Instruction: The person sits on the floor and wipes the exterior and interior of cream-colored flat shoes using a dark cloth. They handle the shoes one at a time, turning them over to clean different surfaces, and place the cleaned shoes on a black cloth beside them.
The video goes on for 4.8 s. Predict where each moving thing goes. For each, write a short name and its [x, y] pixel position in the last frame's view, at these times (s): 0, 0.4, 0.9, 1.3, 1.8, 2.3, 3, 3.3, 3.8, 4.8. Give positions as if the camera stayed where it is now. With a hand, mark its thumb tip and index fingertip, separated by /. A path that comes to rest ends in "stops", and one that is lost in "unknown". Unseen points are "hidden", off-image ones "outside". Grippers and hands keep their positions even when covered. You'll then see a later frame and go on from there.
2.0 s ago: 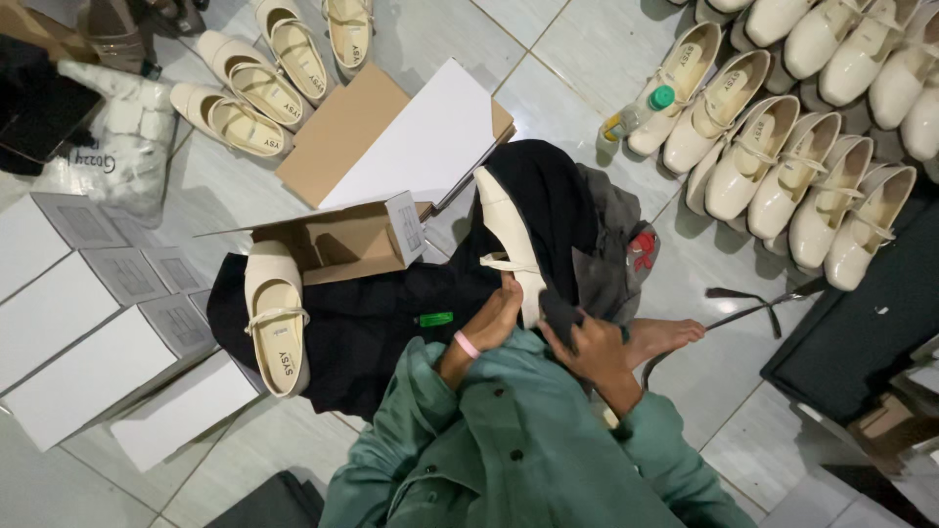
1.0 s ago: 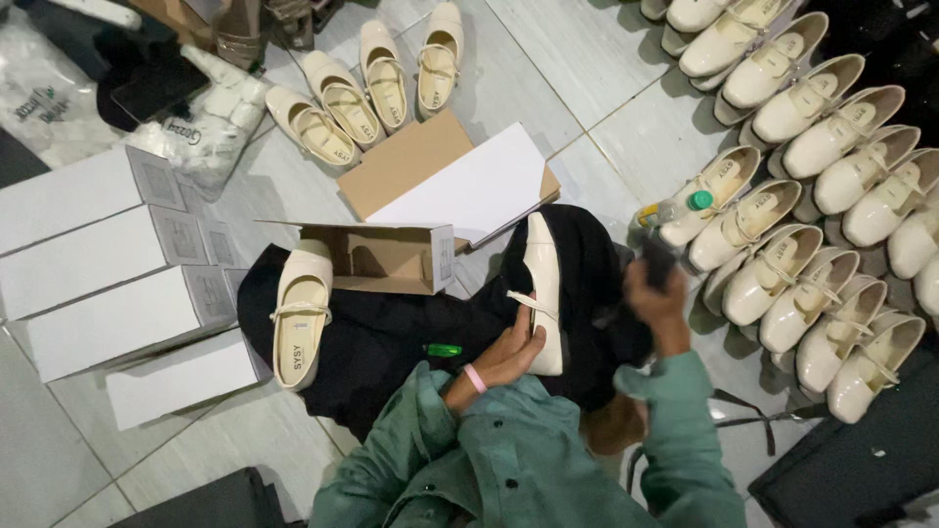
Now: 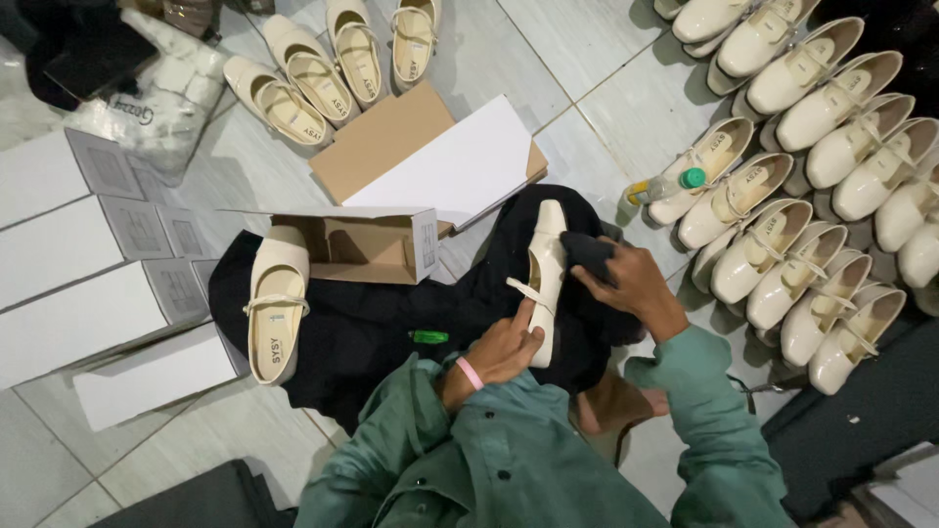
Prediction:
cream flat shoe with strap: [544, 282] [533, 281] [558, 262] [552, 288] [522, 370] [482, 399] [532, 402] [540, 389] [541, 373] [549, 408]
dark wiping cloth: [590, 257] [694, 225] [688, 219] [657, 274] [650, 258] [655, 249] [605, 300] [614, 291] [608, 315] [633, 286]
small clear bottle with green cap and yellow label: [663, 186] [663, 186] [666, 199] [718, 233] [675, 194] [625, 205] [650, 207] stops
left hand: [541, 328]/[531, 292] [535, 314]/[523, 272] [563, 242]/[552, 216] [537, 266]/[549, 234] [475, 323]/[548, 272] [474, 363]/[532, 279] [486, 356]/[556, 293] [534, 388]/[558, 305] [560, 431]/[564, 337] [471, 359]/[551, 308]
right hand: [574, 270]/[585, 253] [669, 203]/[713, 191] [667, 195]/[692, 188] [752, 235]/[710, 221] [730, 181]/[724, 190] [637, 241]/[649, 226] [587, 325]/[604, 302] [598, 318]/[627, 312] [593, 334]/[623, 329] [617, 300]/[616, 276]

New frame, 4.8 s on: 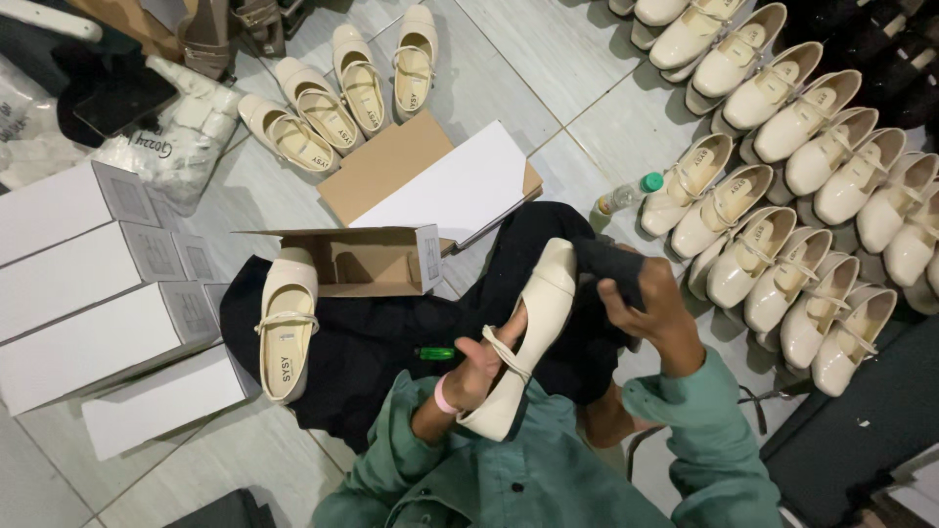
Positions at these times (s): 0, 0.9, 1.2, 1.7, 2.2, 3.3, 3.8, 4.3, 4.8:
cream flat shoe with strap: [528, 337] [510, 317] [515, 315] [491, 310] [446, 352] stops
cream flat shoe with strap: [288, 324] [288, 324] [288, 324] [288, 324] [277, 317] [400, 336] [438, 311] [442, 310] [482, 330]
dark wiping cloth: [610, 270] [553, 354] [569, 299] [588, 332] [738, 263] [634, 269] [633, 254] [646, 219] [544, 329]
small clear bottle with green cap and yellow label: [627, 195] [627, 195] [627, 195] [627, 195] [627, 195] [629, 224] [689, 186] [619, 203] [618, 199]
left hand: [462, 340]/[537, 298] [451, 328]/[531, 281] [475, 343]/[541, 293] [508, 311]/[529, 277] [341, 321]/[318, 333] [348, 341]/[426, 266] [369, 279]/[458, 231] [384, 306]/[468, 242] [424, 306]/[509, 261]
right hand: [596, 283]/[594, 262] [569, 366]/[578, 357] [562, 316]/[574, 300] [586, 347]/[594, 332] [710, 241]/[737, 240] [683, 191]/[683, 199] [700, 214]/[693, 203] [635, 191]/[645, 198] [562, 341]/[567, 330]

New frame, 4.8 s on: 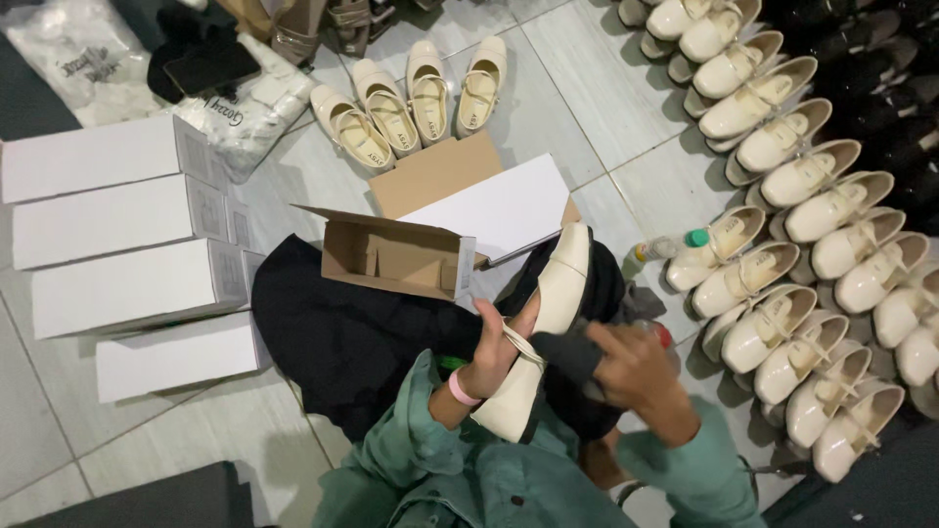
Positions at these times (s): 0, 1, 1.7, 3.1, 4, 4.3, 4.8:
cream flat shoe with strap: [538, 331] [531, 298] [525, 313] [524, 310] [532, 310] [535, 322] [543, 322]
dark wiping cloth: [572, 353] [614, 308] [595, 307] [583, 337] [579, 336] [610, 365] [610, 339]
left hand: [479, 303]/[559, 280] [586, 406]/[566, 313] [586, 406]/[559, 323] [563, 408]/[555, 322] [569, 412]/[551, 335] [571, 384]/[569, 341] [572, 409]/[573, 355]
right hand: [587, 369]/[595, 358] [609, 322]/[621, 307] [588, 331]/[601, 328] [579, 346]/[579, 326] [585, 346]/[602, 346] [568, 353]/[593, 343] [582, 345]/[601, 326]

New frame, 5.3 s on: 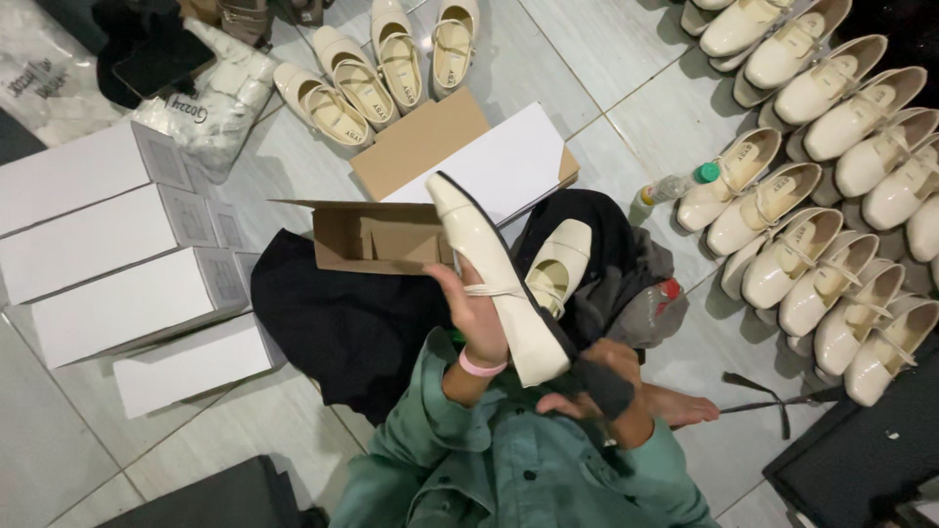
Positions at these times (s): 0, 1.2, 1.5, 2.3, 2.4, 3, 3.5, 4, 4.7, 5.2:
cream flat shoe with strap: [496, 279] [534, 321] [540, 318] [552, 302] [544, 286] [527, 305] [544, 329] [557, 328] [581, 333] [470, 334]
dark wiping cloth: [602, 381] [631, 365] [644, 367] [596, 359] [596, 354] [575, 348] [567, 307] [577, 319] [621, 351] [647, 338]
left hand: [432, 277]/[476, 228] [594, 437]/[589, 336] [601, 435]/[603, 362] [503, 368]/[522, 291] [479, 334]/[497, 276] [468, 288]/[499, 253] [507, 290]/[541, 273] [536, 330]/[556, 283] [577, 393]/[588, 326] [490, 381]/[488, 366]
right hand: [537, 405]/[581, 372] [573, 376]/[599, 356] [583, 370]/[615, 347] [552, 354]/[564, 339] [568, 343]/[568, 352] [564, 365]/[591, 358] [561, 322]/[575, 321] [566, 334]/[587, 327] [587, 351]/[601, 326] [618, 360]/[628, 349]

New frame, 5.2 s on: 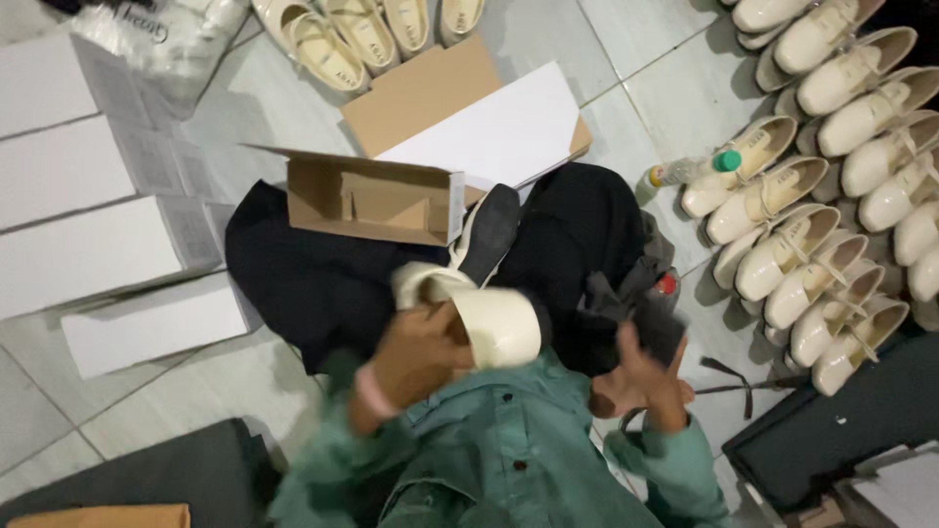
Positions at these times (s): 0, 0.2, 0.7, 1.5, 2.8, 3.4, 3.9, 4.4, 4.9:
cream flat shoe with strap: [484, 238] [484, 238] [484, 238] [480, 248] [414, 287] stops
cream flat shoe with strap: [472, 315] [349, 316] [356, 275] [358, 291] [335, 328] [376, 318] stops
dark wiping cloth: [646, 323] [641, 248] [467, 291] [465, 287] [482, 322] [739, 223] [719, 226] [766, 278] [785, 356]
small clear bottle with green cap and yellow label: [693, 170] [693, 170] [693, 170] [693, 170] [693, 170] [693, 170] [729, 189] [774, 235] [907, 441]
left hand: [489, 364]/[488, 347] [395, 373]/[423, 338] [429, 335]/[409, 306] [417, 359]/[392, 352] [366, 407]/[337, 377] [656, 344]/[664, 315] [597, 356]/[599, 334] [601, 344]/[606, 326] [696, 297]/[704, 276]
right hand: [613, 342]/[624, 332] [621, 246]/[621, 258] [459, 300]/[479, 289] [473, 318]/[479, 273] [473, 343]/[464, 327] [726, 197]/[773, 182] [728, 191]/[745, 187] [848, 254]/[860, 259] [906, 411]/[916, 409]

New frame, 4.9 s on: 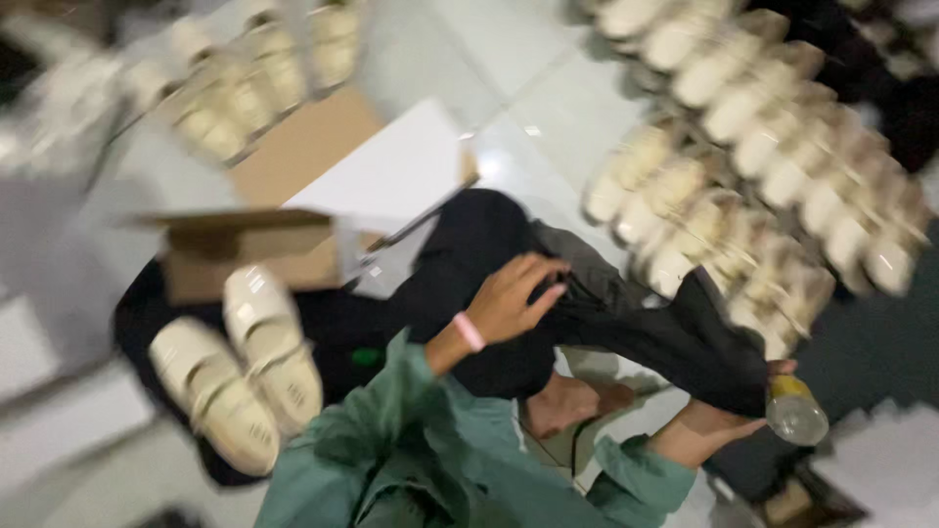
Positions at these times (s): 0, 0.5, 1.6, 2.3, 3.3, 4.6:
cream flat shoe with strap: [634, 169] [707, 157] [515, 312] [476, 269] [409, 302] [387, 288]
cream flat shoe with strap: [665, 198] [734, 188] [554, 254] stops
dark wiping cloth: [682, 340] [696, 417] [651, 245] [649, 260] [537, 352] [519, 367]
small clear bottle with green cap and yellow label: [794, 409] [809, 518] [632, 229] [617, 232] stops
left hand: [558, 295]/[562, 274] [683, 249]/[692, 205] [483, 273]/[500, 255] [512, 261]/[502, 233] [414, 268]/[480, 226] [412, 270]/[426, 229]
right hand: [789, 379]/[801, 376] [848, 525]/[845, 494] [649, 217]/[666, 208] [642, 253]/[652, 240] [523, 371]/[523, 343] [527, 390]/[547, 387]

